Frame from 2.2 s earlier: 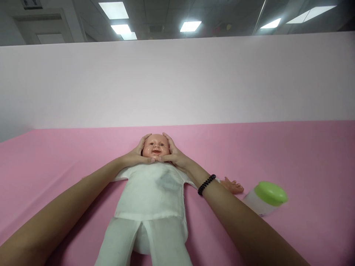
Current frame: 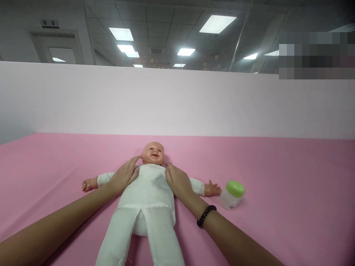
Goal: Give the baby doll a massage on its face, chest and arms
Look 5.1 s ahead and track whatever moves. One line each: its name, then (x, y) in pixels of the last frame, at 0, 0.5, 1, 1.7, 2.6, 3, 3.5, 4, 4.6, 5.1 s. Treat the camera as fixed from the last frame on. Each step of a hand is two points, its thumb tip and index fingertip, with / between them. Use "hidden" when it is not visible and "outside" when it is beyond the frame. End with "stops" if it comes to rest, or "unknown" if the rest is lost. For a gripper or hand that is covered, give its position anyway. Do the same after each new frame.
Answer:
translucent container with green lid: (232, 195) (230, 200) (180, 202) (202, 213) (214, 203) stops
left hand: (139, 168)/(141, 157) (127, 168)/(129, 156) (133, 181)/(165, 188) (137, 183)/(166, 188) (138, 194)/(151, 180) (136, 188)/(146, 176) (136, 189)/(147, 176) (136, 189)/(143, 172) (135, 193)/(145, 180) (136, 191)/(145, 175)
right hand: (168, 168)/(166, 167) (216, 190)/(220, 179) (162, 199)/(159, 187) (185, 188)/(187, 186) (153, 190)/(146, 188) (155, 191)/(148, 182) (158, 189)/(150, 184) (157, 187)/(151, 177) (158, 189)/(148, 182) (159, 188)/(152, 177)

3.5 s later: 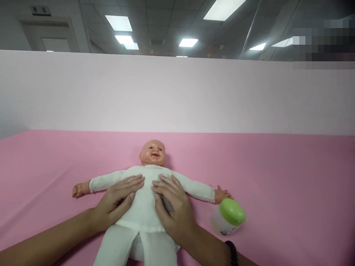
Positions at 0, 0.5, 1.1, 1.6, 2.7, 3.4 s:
right hand: (159, 197)/(150, 190) (158, 194)/(152, 181) (159, 197)/(148, 188) (160, 195)/(152, 181) (158, 191)/(154, 173) (158, 190)/(154, 173)

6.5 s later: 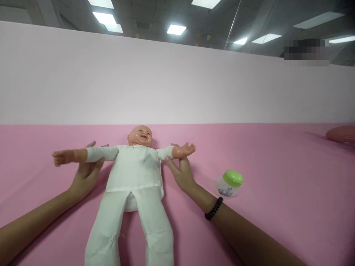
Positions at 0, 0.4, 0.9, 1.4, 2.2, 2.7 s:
left hand: (104, 159)/(105, 147) (105, 155)/(105, 146) (111, 161)/(112, 150) (103, 152)/(104, 152) (105, 152)/(106, 150) (114, 159)/(113, 148)
right hand: (166, 157)/(169, 144) (169, 153)/(175, 143) (164, 166)/(159, 153) (176, 152)/(179, 152) (174, 153)/(176, 150) (166, 165)/(162, 155)

